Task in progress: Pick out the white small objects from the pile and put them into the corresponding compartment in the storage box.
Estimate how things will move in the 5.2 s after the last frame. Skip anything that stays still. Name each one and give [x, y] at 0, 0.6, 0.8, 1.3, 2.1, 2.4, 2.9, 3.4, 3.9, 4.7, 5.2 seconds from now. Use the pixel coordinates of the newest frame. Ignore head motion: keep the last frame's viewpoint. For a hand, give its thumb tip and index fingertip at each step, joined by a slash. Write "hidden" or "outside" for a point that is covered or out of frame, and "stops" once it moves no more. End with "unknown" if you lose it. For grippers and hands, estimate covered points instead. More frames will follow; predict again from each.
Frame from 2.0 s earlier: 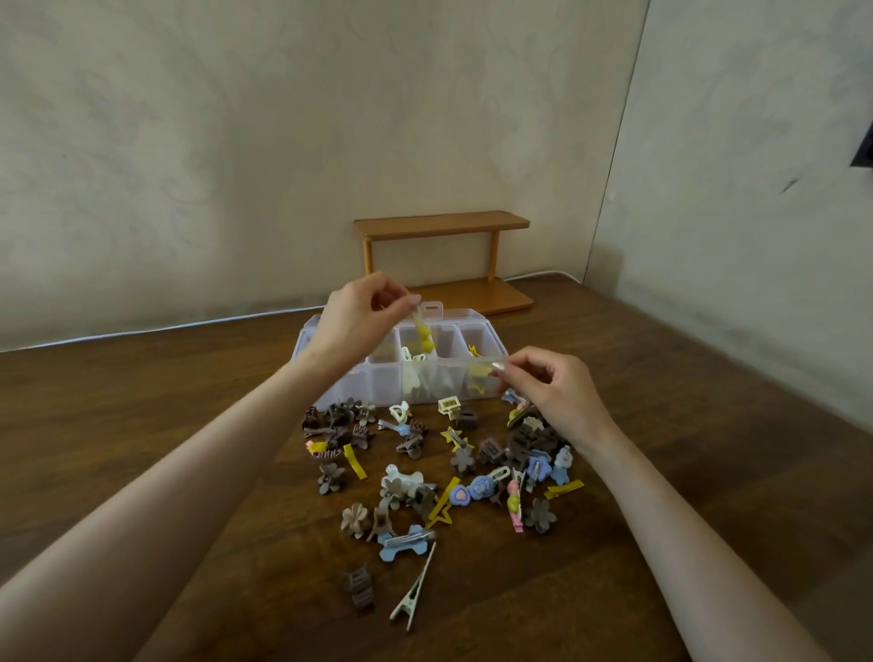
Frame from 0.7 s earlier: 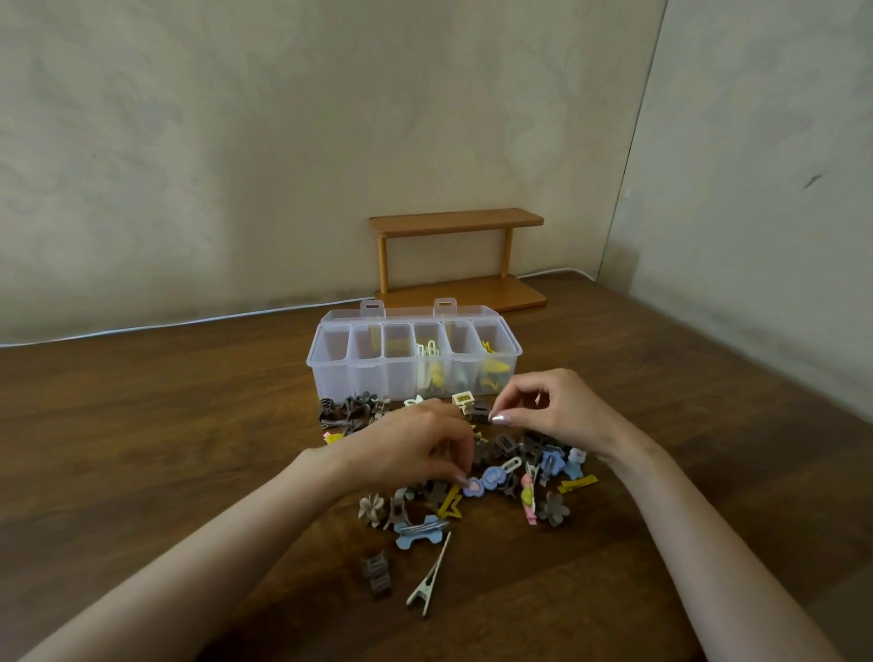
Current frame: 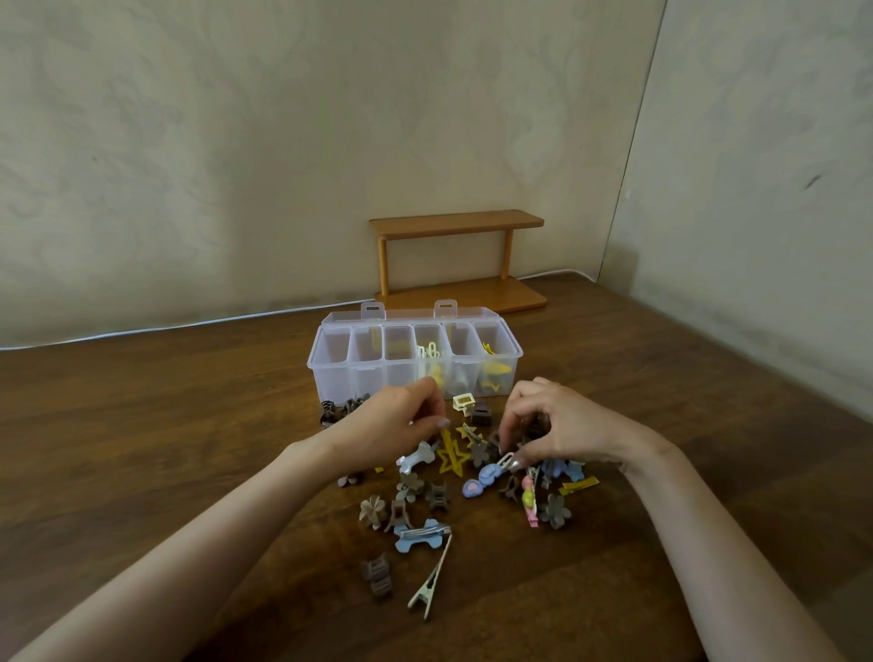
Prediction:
long yellow star clip: [452, 453] [440, 367] [451, 331] hidden hidden hidden hidden hidden hidden hidden hidden
long white clip with blue flowers: [488, 475] [497, 476] [496, 474] [489, 444] [475, 375] [425, 331] [423, 346] [428, 351] stops
long clip with pink and yellow beads: hidden hidden hidden hidden hidden hidden hidden [538, 411] [538, 411] [512, 413] [510, 427]
left hand: [449, 419]/[445, 417] [429, 339]/[438, 340] [440, 299]/[442, 298] [460, 319]/[463, 320] [457, 360]/[457, 358] [426, 307]/[417, 299] [435, 317]/[424, 312] [437, 319]/[436, 318] [473, 369]/[477, 367] [492, 425]/[484, 424] [497, 412]/[498, 397]
right hand: [506, 465]/[501, 452] [500, 449]/[497, 440] [502, 462]/[494, 449] [493, 436]/[491, 426] [504, 386]/[498, 377] [510, 384]/[505, 381] [512, 384]/[507, 385] [530, 374]/[525, 374] [566, 390]/[541, 383] [531, 414]/[526, 406] [528, 413]/[518, 402]

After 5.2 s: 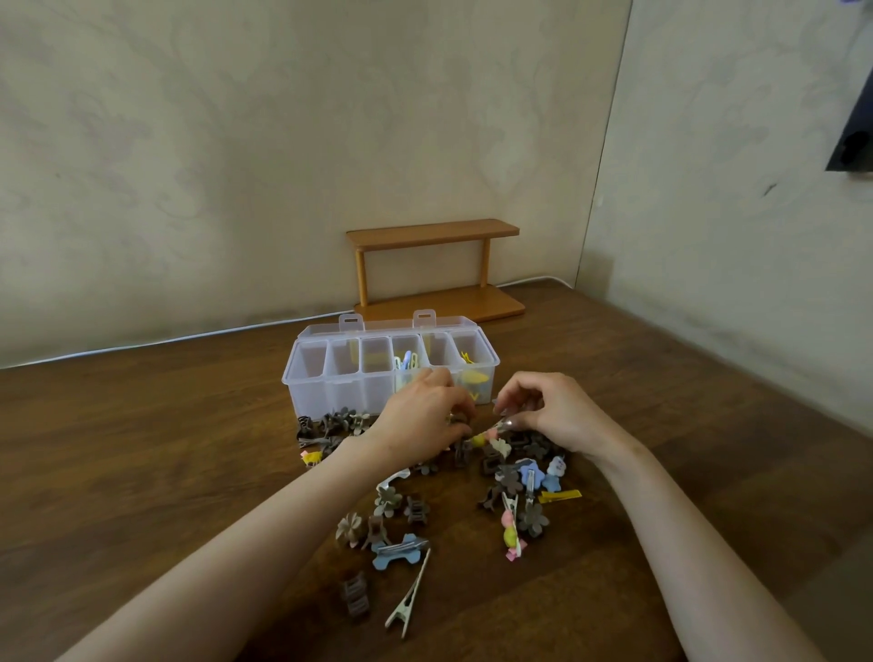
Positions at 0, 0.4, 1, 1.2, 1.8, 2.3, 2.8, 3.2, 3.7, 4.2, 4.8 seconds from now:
long clip with pink and yellow beads: [488, 435] [495, 400] [419, 333] [408, 336] [415, 360] stops
small blue star clip: [505, 404] [505, 404] [505, 404] [502, 406] [495, 406] [504, 374] [436, 330] hidden hidden hidden hidden
left hand: [475, 421]/[476, 406] [479, 400]/[480, 403] [412, 304]/[409, 314] [409, 304]/[404, 313] [393, 342]/[418, 359] [392, 336]/[407, 343] [376, 357]/[394, 356] [396, 378]/[412, 377] [439, 423]/[454, 418] [473, 460]/[476, 450] [482, 483]/[484, 462]
right hand: [506, 421]/[496, 410] [511, 388]/[511, 381] [506, 394]/[498, 387] [502, 398]/[492, 393] [493, 402]/[490, 414] [501, 381]/[501, 364] [436, 322]/[434, 316] [492, 336]/[485, 332] [566, 415]/[552, 406] [551, 439]/[531, 409] [522, 491]/[516, 466]

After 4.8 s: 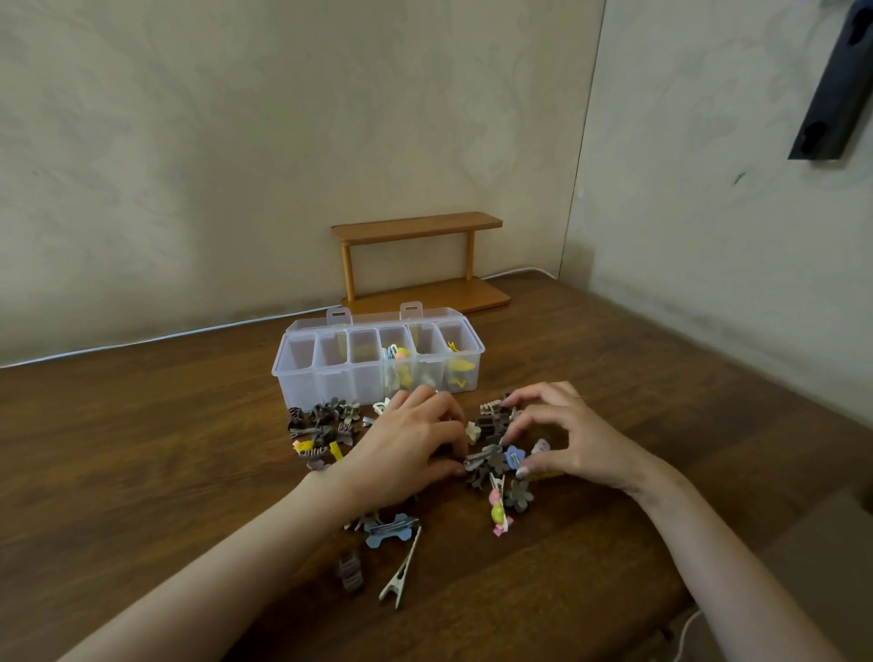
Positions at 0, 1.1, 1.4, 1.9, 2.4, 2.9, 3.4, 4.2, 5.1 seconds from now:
small blue flower clip: [514, 457] [474, 350] [422, 326] [423, 349] stops
pale lilac bunny clip: [476, 461] [458, 453] [457, 460] [454, 443] [394, 425] [405, 433] hidden hidden hidden
small yellow star clip: [425, 423] [425, 423] [425, 423] [425, 423] [425, 423] [425, 423] [425, 423] [425, 423] [420, 356]
left hand: [469, 465]/[472, 446] [447, 430]/[436, 437] [447, 432]/[437, 441] [446, 424]/[434, 430] [422, 347]/[412, 351] [415, 426]/[420, 412] [423, 362]/[419, 352] [418, 336]/[418, 334] [427, 346]/[421, 342]
right hand: [508, 471]/[502, 448] [472, 355]/[467, 341] [425, 320]/[421, 314] [488, 349]/[477, 347] [505, 379]/[495, 375] [500, 382]/[489, 382] stops

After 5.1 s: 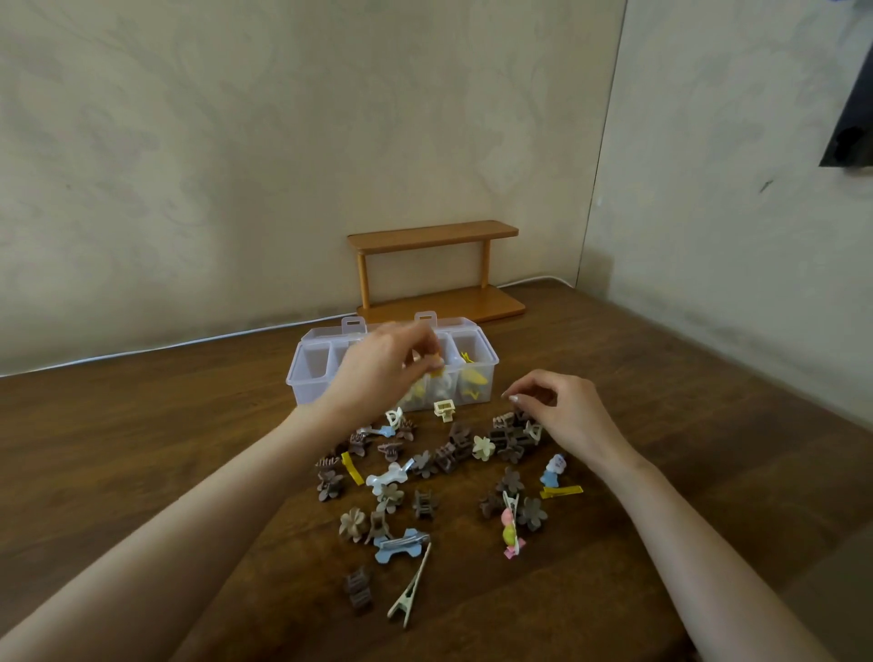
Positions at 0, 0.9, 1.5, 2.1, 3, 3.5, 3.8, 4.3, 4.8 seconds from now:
blue and white figure clip: [552, 471] [552, 471] [552, 471] [552, 471] [467, 343] hidden hidden hidden hidden
flat yellow clip: [562, 491] [562, 491] [562, 491] [539, 485] [484, 445] [481, 441] [458, 405] [435, 333] hidden
left hand: [439, 357]/[434, 353] [438, 336]/[436, 335] [531, 433]/[520, 421] [533, 466]/[523, 452] [472, 441]/[466, 436] [468, 434]/[462, 429] [444, 401]/[436, 398] [426, 324]/[421, 323] [390, 347]/[379, 348]
right hand: [512, 396]/[502, 393] [513, 397]/[503, 393] [521, 392]/[510, 390] [536, 434]/[539, 425] [470, 330]/[456, 322] [479, 325]/[464, 319] [522, 347]/[503, 342] [517, 356]/[500, 351] [510, 355]/[493, 352]

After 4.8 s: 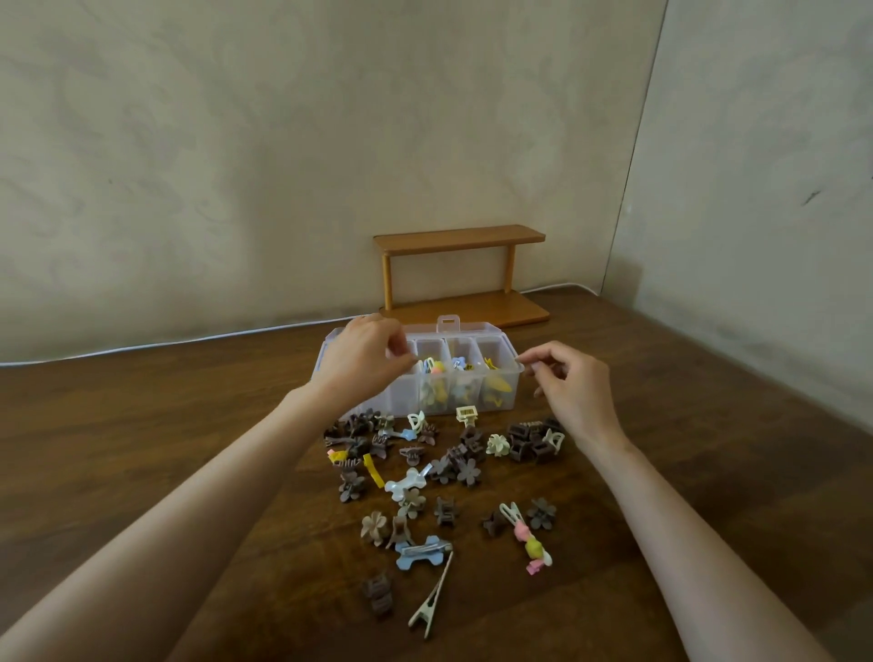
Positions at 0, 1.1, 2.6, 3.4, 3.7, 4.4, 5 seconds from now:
flat yellow clip: [374, 471] [383, 454] [411, 412] [465, 340] [458, 356] hidden hidden
small light blue clip: [402, 434] [402, 434] [402, 434] [402, 434] [402, 434] [400, 436] [428, 399]
left hand: [415, 350]/[405, 351] [380, 451]/[376, 440] [403, 410]/[404, 405] [379, 423]/[397, 422] [371, 419]/[388, 430] [339, 408]/[355, 411] [328, 444]/[326, 431]
right hand: [536, 363]/[519, 360] [422, 471]/[415, 460] [422, 411]/[416, 407] [481, 335]/[481, 341] [463, 339]/[467, 340] [395, 428]/[399, 419] [431, 396]/[431, 390]

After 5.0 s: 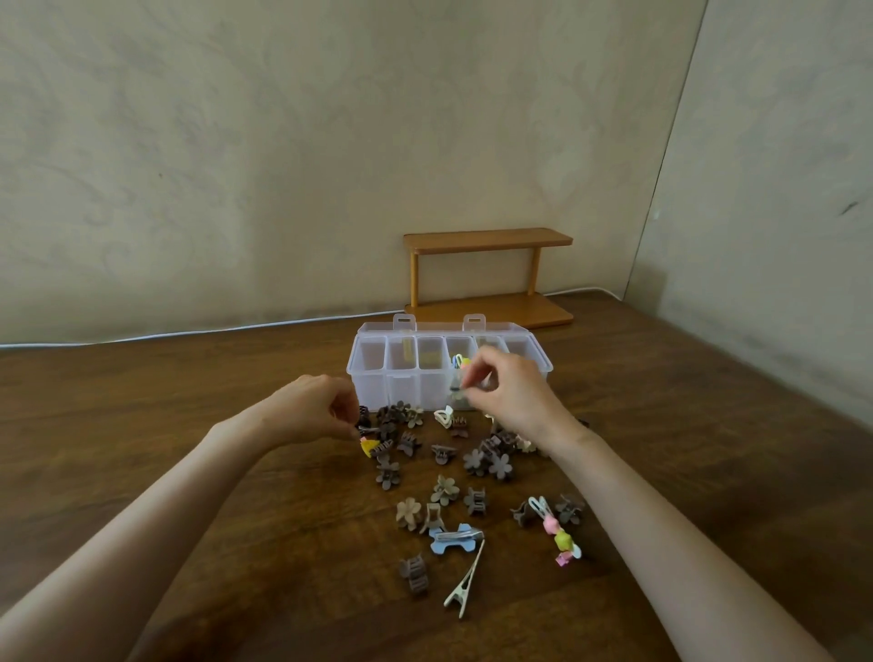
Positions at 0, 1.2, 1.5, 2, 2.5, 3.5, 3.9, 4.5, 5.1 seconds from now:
small yellow and pink clip: [368, 445] [365, 441] [365, 440] [367, 443] [368, 447] [373, 446] [371, 443] [474, 334] [490, 354]
dark clip with white lettering: hidden [381, 451] [381, 451] [380, 450] [449, 381] hidden hidden hidden hidden
left hand: [361, 433]/[359, 420] [368, 444]/[378, 431] [369, 445]/[370, 430] [374, 438]/[372, 427] [451, 374]/[444, 371] [379, 448]/[384, 435] [372, 442]/[374, 433] [474, 336]/[472, 327] [479, 337]/[480, 337]
right hand: [462, 390]/[463, 384] [482, 365]/[467, 361] [477, 372]/[461, 369] [471, 381]/[455, 378] [454, 387]/[452, 378] [523, 343]/[515, 341] [525, 350]/[514, 346] [537, 349]/[526, 343] [528, 351]/[519, 345]

